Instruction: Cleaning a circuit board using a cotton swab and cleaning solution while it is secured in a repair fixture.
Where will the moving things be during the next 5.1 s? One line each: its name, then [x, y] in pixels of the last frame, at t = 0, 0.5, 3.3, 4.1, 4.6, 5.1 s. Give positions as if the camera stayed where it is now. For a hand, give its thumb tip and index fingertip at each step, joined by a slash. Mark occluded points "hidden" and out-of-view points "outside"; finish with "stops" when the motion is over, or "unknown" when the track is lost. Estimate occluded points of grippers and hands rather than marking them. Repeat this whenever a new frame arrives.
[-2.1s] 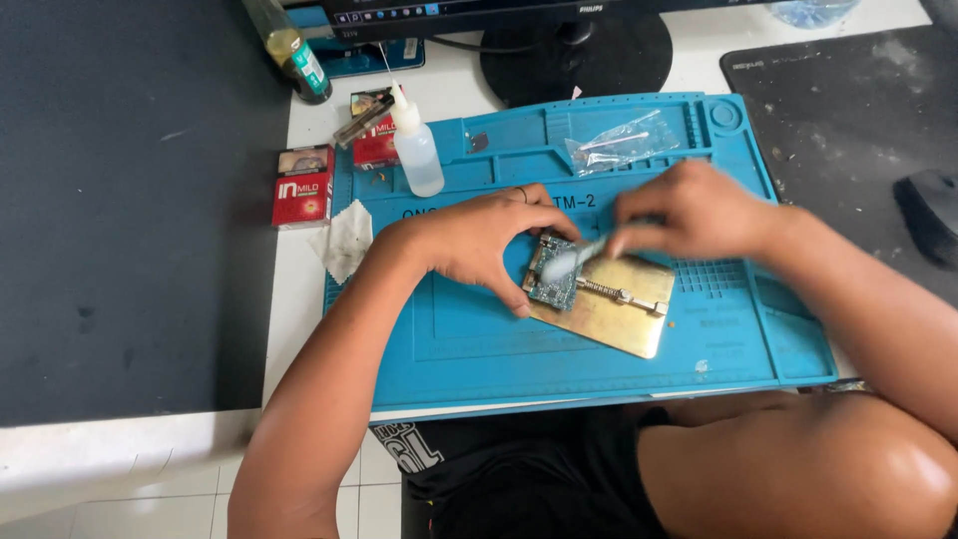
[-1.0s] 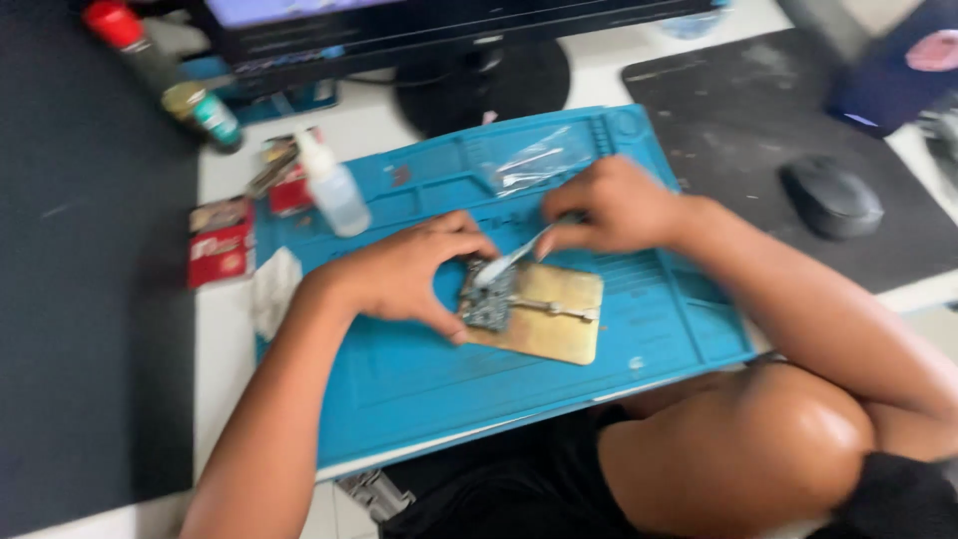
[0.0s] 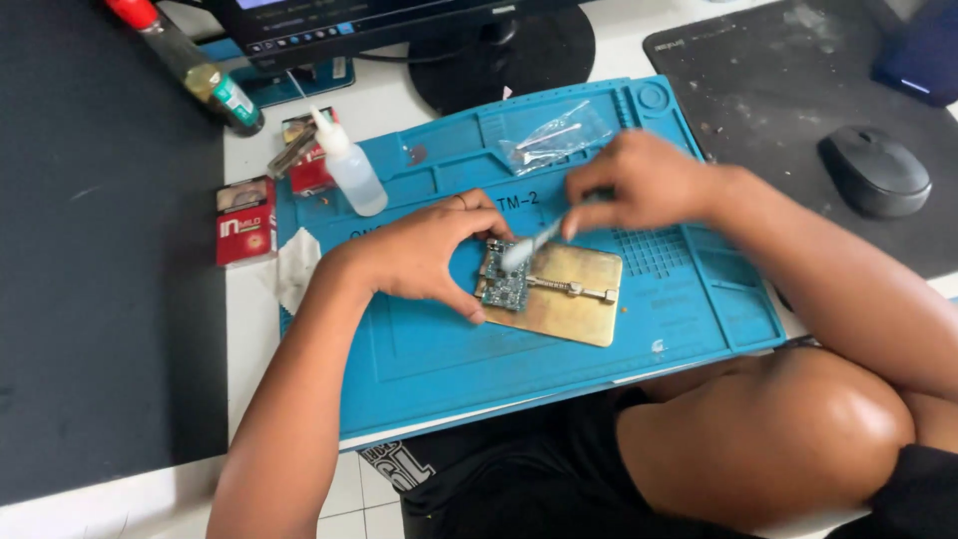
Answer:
pale green and white toothbrush: [557, 226] [529, 140] [470, 324] [472, 307] [479, 284] [480, 305]
left hand: [482, 322]/[507, 241] [548, 213]/[534, 144] [462, 356]/[461, 304] [467, 334]/[463, 284] [462, 321]/[471, 267] [457, 341]/[476, 282]
right hand: [565, 238]/[578, 216] [564, 164]/[546, 140] unknown

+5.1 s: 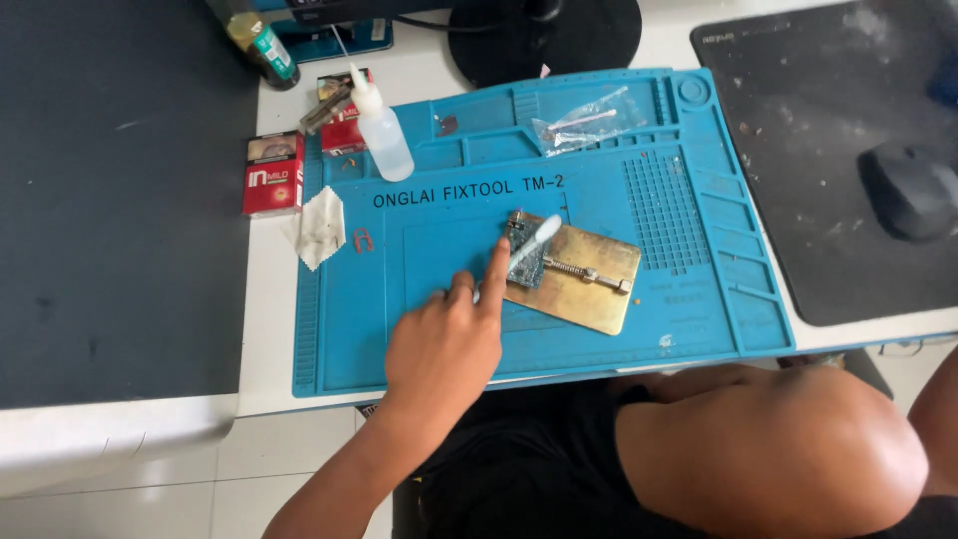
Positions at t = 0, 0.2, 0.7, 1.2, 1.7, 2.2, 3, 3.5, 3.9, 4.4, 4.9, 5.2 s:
pale green and white toothbrush: [504, 269] [492, 343] [621, 234] [614, 138] [589, 217] [593, 212] [619, 174] [592, 224] [591, 215] [611, 188] [589, 227] [595, 219]
left hand: [476, 302]/[504, 246] [460, 375]/[491, 314] [594, 268]/[588, 303] [533, 160]/[555, 170] [546, 172]/[569, 199] [546, 170]/[566, 201] [554, 172]/[570, 200] [550, 153]/[582, 172] [551, 156]/[579, 185] [549, 157]/[580, 175] [544, 163]/[578, 178] [544, 164]/[576, 174]

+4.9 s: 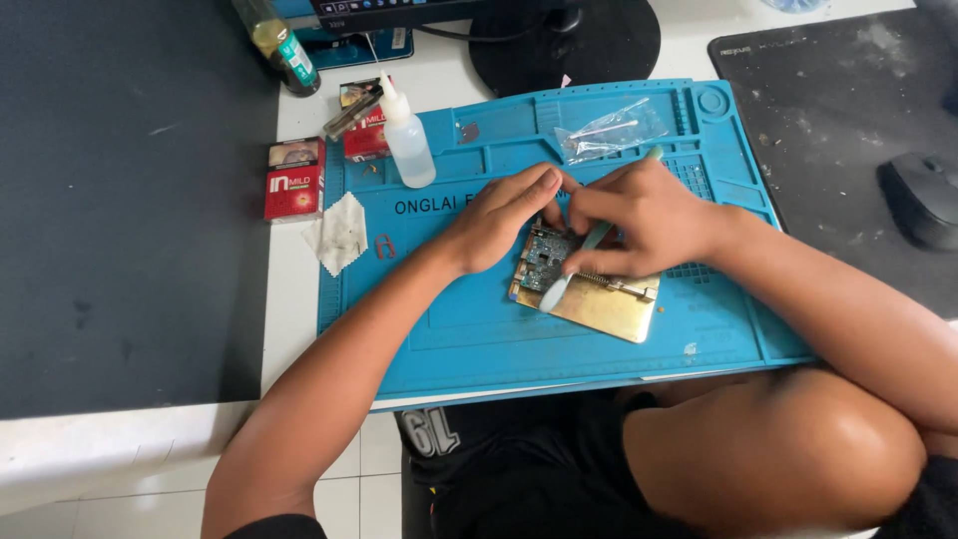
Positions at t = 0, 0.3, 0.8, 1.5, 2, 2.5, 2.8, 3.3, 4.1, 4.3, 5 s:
pale green and white toothbrush: [594, 237] [600, 228] [602, 222] [602, 225] [625, 184] [609, 209] [625, 185] [615, 198] [617, 198] [608, 213] [602, 233]
left hand: [553, 175]/[582, 190] [553, 177]/[580, 186] [556, 181]/[584, 190] [559, 186]/[583, 190] [557, 185]/[579, 194] [561, 186]/[582, 196] [565, 192]/[580, 206] [564, 193]/[578, 215] [565, 197]/[577, 214] [566, 196]/[583, 214] [563, 188]/[582, 207]
right hand: [568, 263]/[588, 228] [578, 248]/[597, 215] [580, 245]/[592, 209] [578, 248]/[585, 211] [592, 211]/[605, 175] [582, 231]/[592, 193] [594, 209]/[605, 174] [589, 218]/[602, 182] [587, 220]/[598, 184] [582, 238]/[592, 201] [570, 260]/[584, 221]

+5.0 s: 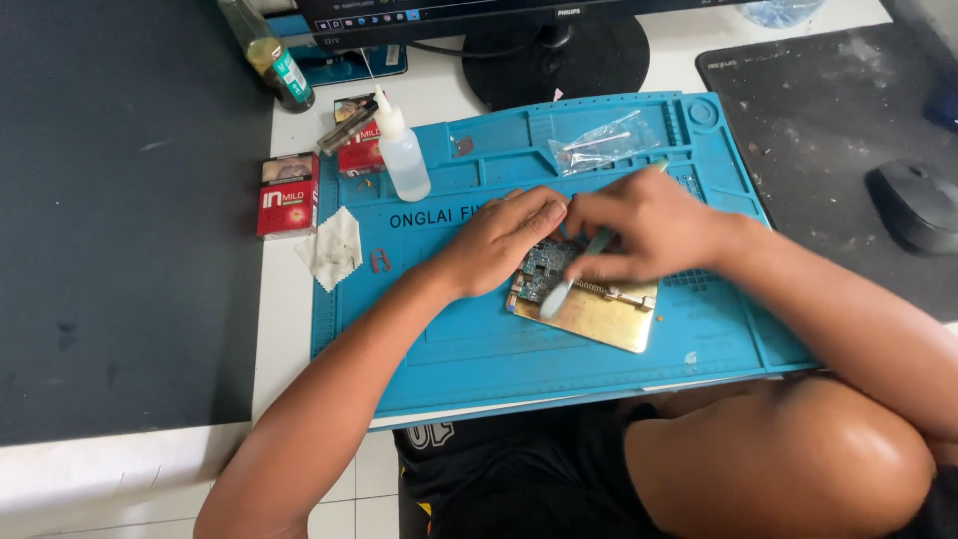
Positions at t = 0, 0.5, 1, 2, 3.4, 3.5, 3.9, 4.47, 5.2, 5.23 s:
pale green and white toothbrush: [597, 244] [622, 193] [608, 211] [594, 250] [619, 197] [599, 229] [594, 244] [609, 215] [598, 238] [605, 222]
right hand: [567, 271]/[579, 233] [585, 225]/[596, 189] [579, 236]/[591, 200] [567, 269]/[593, 242] [584, 227]/[611, 205] [574, 251]/[601, 225] [567, 261]/[592, 237] [577, 240]/[602, 217] [568, 263]/[594, 240] [574, 248]/[600, 226]

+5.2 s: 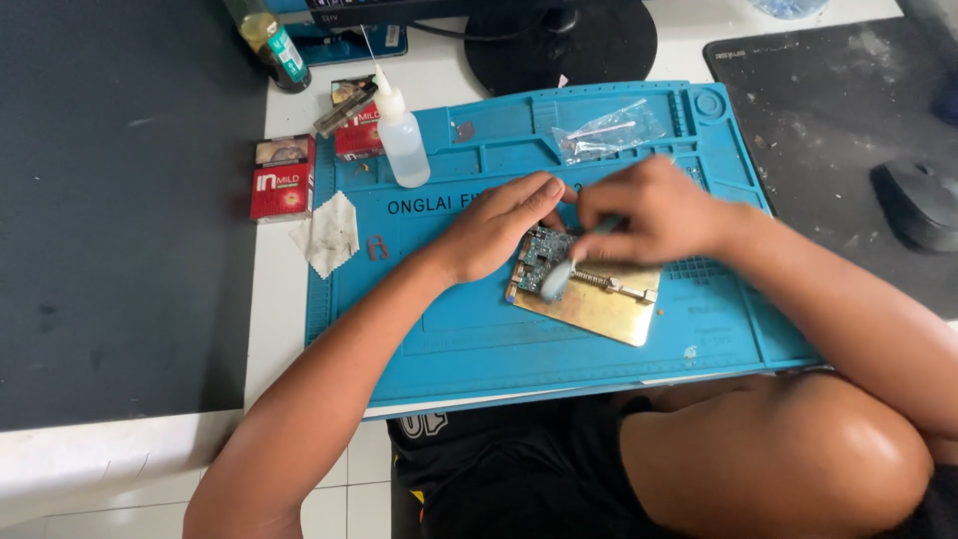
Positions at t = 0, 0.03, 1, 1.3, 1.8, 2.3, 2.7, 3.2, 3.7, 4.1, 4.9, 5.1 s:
pale green and white toothbrush: [602, 229] [609, 213] [616, 198] [620, 194] [617, 200] [614, 205] [608, 212] [601, 227] [603, 215] stops
left hand: [554, 185]/[578, 200] [553, 185]/[577, 200] [565, 192]/[578, 206] [561, 191]/[578, 204] [564, 193]/[579, 213] [563, 195]/[577, 217] [562, 196]/[574, 218] [564, 198]/[576, 221] stops
right hand: [570, 254]/[598, 231] [577, 238]/[604, 217] [584, 215]/[612, 197] [584, 211]/[613, 193] [582, 219]/[609, 201] [580, 222]/[607, 204] [578, 228]/[603, 210] [570, 238]/[593, 222] [574, 225]/[594, 214] stops

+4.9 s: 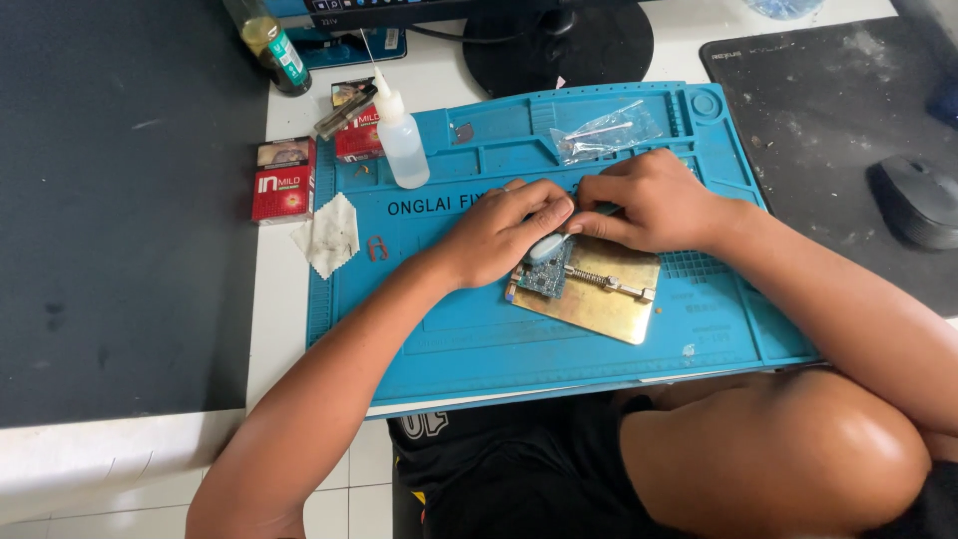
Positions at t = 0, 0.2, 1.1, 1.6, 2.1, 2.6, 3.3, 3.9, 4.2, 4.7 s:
pale green and white toothbrush: [600, 211] [601, 213] [601, 211] [601, 210] [601, 211] [600, 211] [597, 233] [614, 199] stops
right hand: [570, 227]/[593, 215] [569, 228]/[592, 215] [570, 224]/[586, 214] [570, 224]/[583, 212] [571, 225]/[581, 212] [571, 225]/[584, 214] [566, 253]/[589, 236] [579, 220]/[604, 209] [577, 229]/[599, 215] [579, 221]/[603, 208]

